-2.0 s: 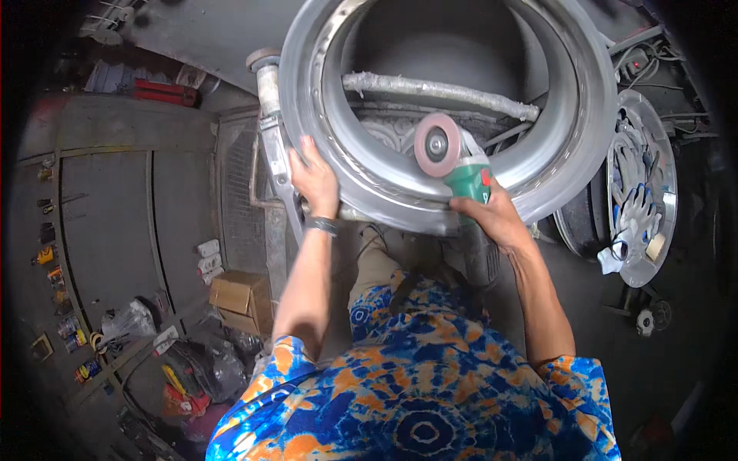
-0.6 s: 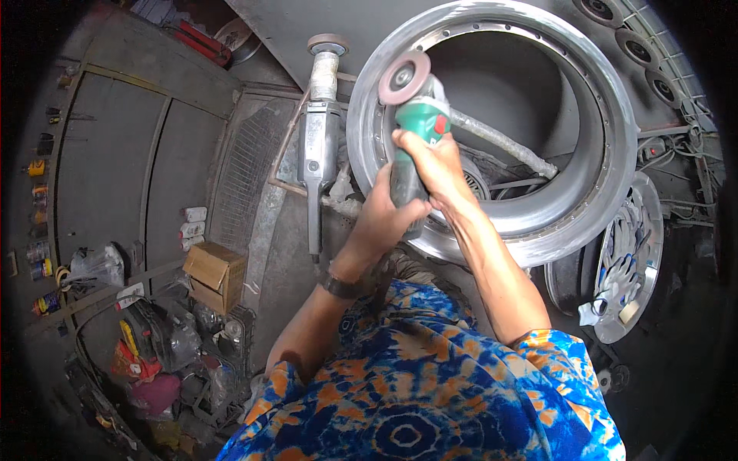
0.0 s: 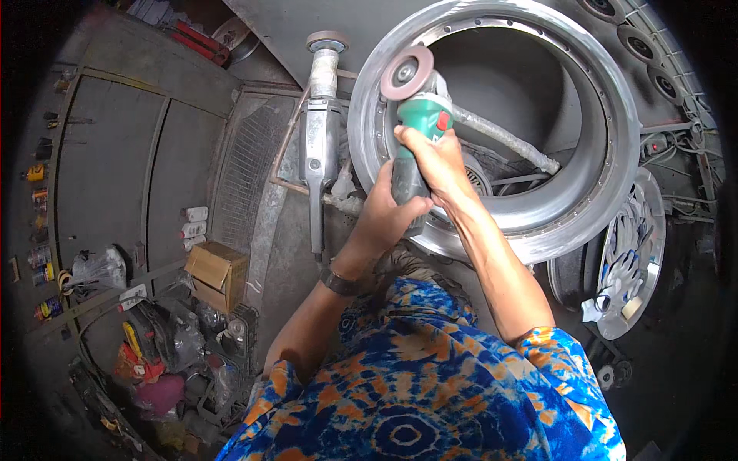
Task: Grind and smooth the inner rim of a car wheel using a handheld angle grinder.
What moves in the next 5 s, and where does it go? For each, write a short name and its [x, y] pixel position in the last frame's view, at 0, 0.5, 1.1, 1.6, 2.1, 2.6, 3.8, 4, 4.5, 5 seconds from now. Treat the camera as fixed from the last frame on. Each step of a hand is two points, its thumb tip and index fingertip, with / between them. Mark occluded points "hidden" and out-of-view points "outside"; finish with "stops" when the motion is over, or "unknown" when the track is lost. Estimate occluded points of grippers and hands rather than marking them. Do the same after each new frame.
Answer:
green angle grinder: [420, 129] [418, 173] [421, 182] [422, 144] [430, 197] [436, 203] [452, 220] [429, 190] [421, 146] [425, 191]
left hand: [429, 201]/[420, 162] [442, 230]/[432, 206] [447, 238]/[440, 209] [440, 211]/[428, 183] [467, 247]/[460, 220] [474, 253]/[470, 230] [494, 263]/[500, 258] [470, 246]/[471, 233] [441, 213]/[431, 198] [459, 247]/[466, 245]
right hand: [404, 128]/[409, 120] [403, 180]/[425, 160] [406, 188]/[433, 170] [404, 153]/[413, 142] [422, 210]/[445, 184] [427, 214]/[453, 186] [445, 234]/[464, 204] [421, 205]/[441, 183] [402, 150]/[408, 140] [415, 205]/[442, 181]

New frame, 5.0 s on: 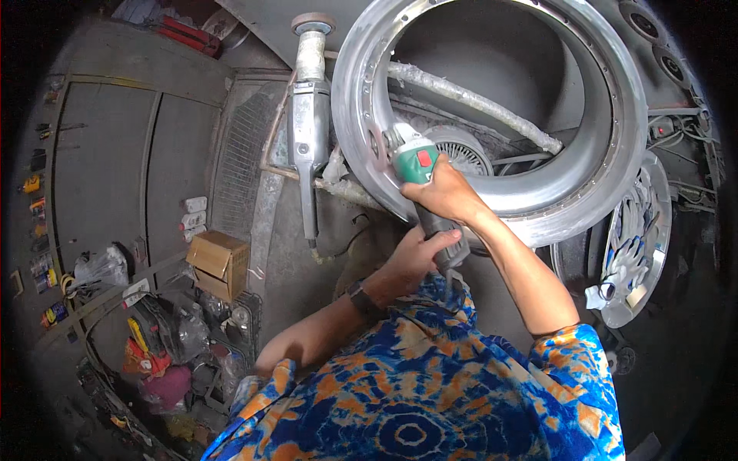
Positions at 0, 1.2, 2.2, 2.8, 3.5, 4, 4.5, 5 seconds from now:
green angle grinder: [420, 173] [404, 129] [433, 181] [490, 215] [477, 181] [434, 110] [431, 85] [406, 144]
left hand: [456, 230]/[463, 228] [420, 200]/[413, 188] [426, 256]/[417, 246] outside/[369, 2] [356, 151]/[349, 148] [426, 173]/[394, 141] [432, 160]/[409, 108] [425, 211]/[418, 177]
right hand: [409, 187]/[438, 161] [387, 134]/[409, 125] [421, 196]/[443, 166] [474, 227]/[484, 199] [462, 186]/[472, 160] [412, 109]/[413, 101] [414, 75]/[415, 81] [391, 146]/[405, 130]

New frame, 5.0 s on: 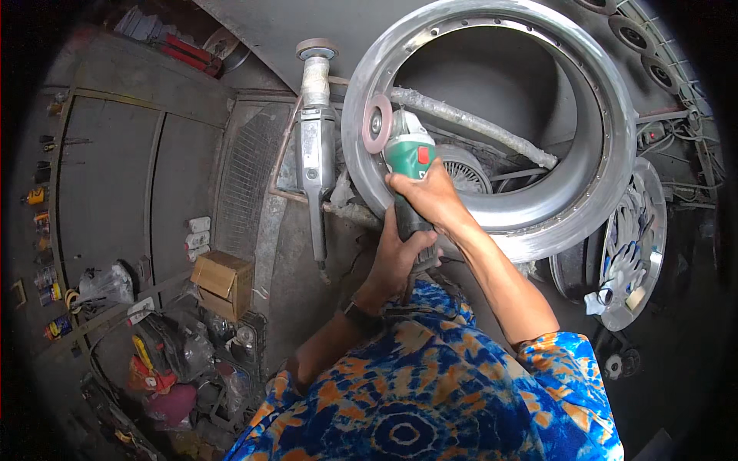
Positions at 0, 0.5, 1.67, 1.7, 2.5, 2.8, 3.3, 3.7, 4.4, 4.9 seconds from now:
green angle grinder: [411, 169] [417, 150] [422, 184] [425, 190] [421, 154] [429, 198] [424, 178] [446, 214] [414, 149] [420, 136]
left hand: [431, 233]/[423, 201] [428, 219]/[411, 178] [456, 236]/[459, 224] [461, 243]/[466, 231] [449, 221]/[453, 210] [462, 250]/[470, 241] [456, 234]/[462, 225] [491, 253]/[501, 251] [433, 216]/[425, 209] [434, 205]/[426, 199]
right hand: [397, 171]/[409, 154] [398, 153]/[415, 144] [413, 187]/[429, 164] [418, 199]/[436, 174] [402, 167]/[404, 155] [418, 208]/[440, 183] [411, 190]/[423, 171] [442, 230]/[460, 197] [394, 152]/[398, 143] [397, 144]/[399, 136]

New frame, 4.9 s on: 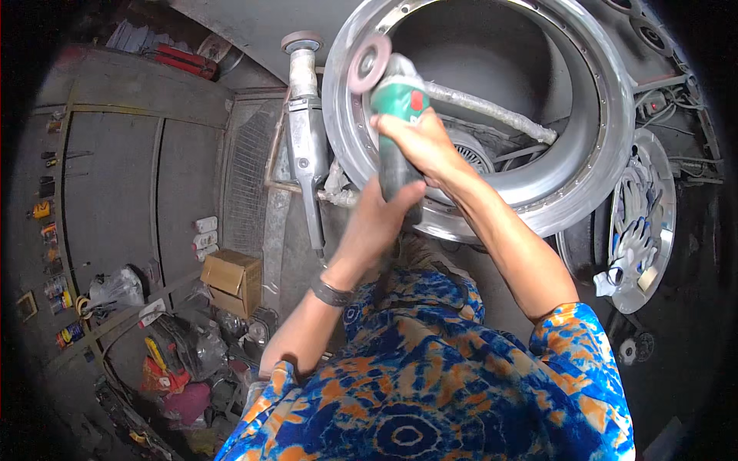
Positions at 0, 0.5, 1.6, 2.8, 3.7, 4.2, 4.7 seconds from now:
green angle grinder: [399, 115] [394, 125] [389, 150] [490, 206] [402, 120] [400, 104] [410, 175]
left hand: [418, 182]/[412, 179] [416, 193]/[412, 181] [410, 209]/[413, 205] [375, 18]/[345, 27] [403, 170]/[391, 150] [412, 172]/[397, 127] [448, 228]/[443, 198]
right hand: [376, 126]/[380, 117] [375, 130]/[380, 121] [371, 158]/[408, 140] [475, 212]/[479, 192] [381, 127]/[384, 119] [380, 100]/[384, 102] [398, 188]/[428, 163]

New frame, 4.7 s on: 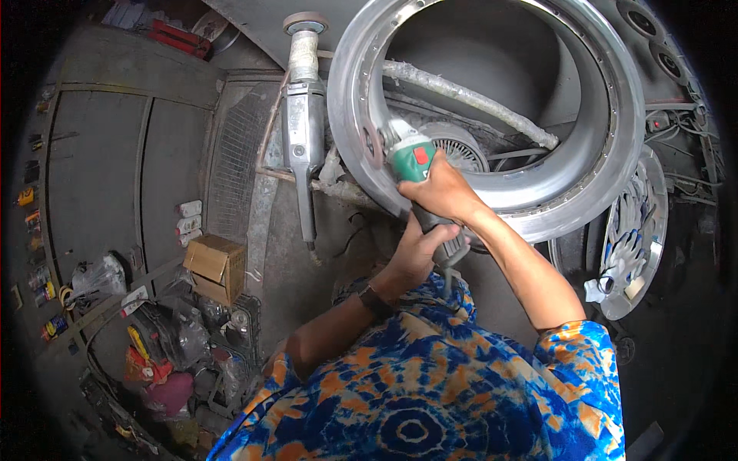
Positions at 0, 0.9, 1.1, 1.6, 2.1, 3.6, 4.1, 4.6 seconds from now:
green angle grinder: [416, 171] [428, 183] [440, 193] [415, 126] [421, 170] [423, 85] [406, 153] [440, 196]
left hand: [452, 229]/[448, 197] [466, 232]/[468, 213] [481, 237]/[488, 228] [440, 196]/[444, 178] [458, 228]/[464, 221] [417, 157]/[399, 147] [432, 216]/[434, 204] [482, 242]/[494, 242]
right hand: [404, 183]/[434, 159] [420, 196]/[447, 162] [432, 209]/[460, 169] [394, 137]/[398, 129] [410, 183]/[434, 159] [401, 75]/[400, 81] [393, 162]/[425, 144] [433, 215]/[458, 180]

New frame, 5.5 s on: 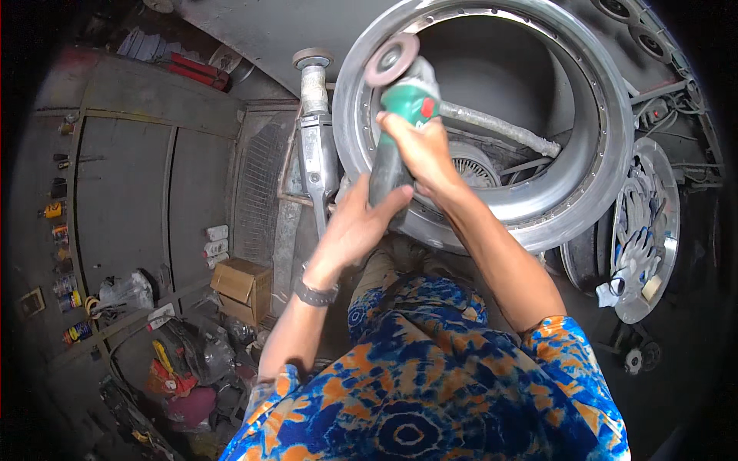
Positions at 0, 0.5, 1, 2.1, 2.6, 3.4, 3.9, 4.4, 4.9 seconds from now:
green angle grinder: [405, 119] [421, 196] [466, 217] [419, 159] [410, 119] [406, 173] [404, 163] [443, 217] [409, 163]
left hand: [409, 191]/[387, 179] [431, 263]/[421, 257] [395, 22]/[368, 19] [385, 201]/[377, 192] [423, 185]/[403, 140] [423, 229]/[416, 205] [423, 225]/[412, 192] [476, 265]/[468, 238] [435, 227]/[419, 198]
right hand: [385, 115]/[388, 114] [413, 208]/[438, 186] [452, 228]/[462, 204] [403, 166]/[409, 155] [392, 113]/[394, 120] [391, 179]/[403, 164] [392, 168]/[397, 160] [433, 229]/[460, 200] [391, 173]/[398, 165]

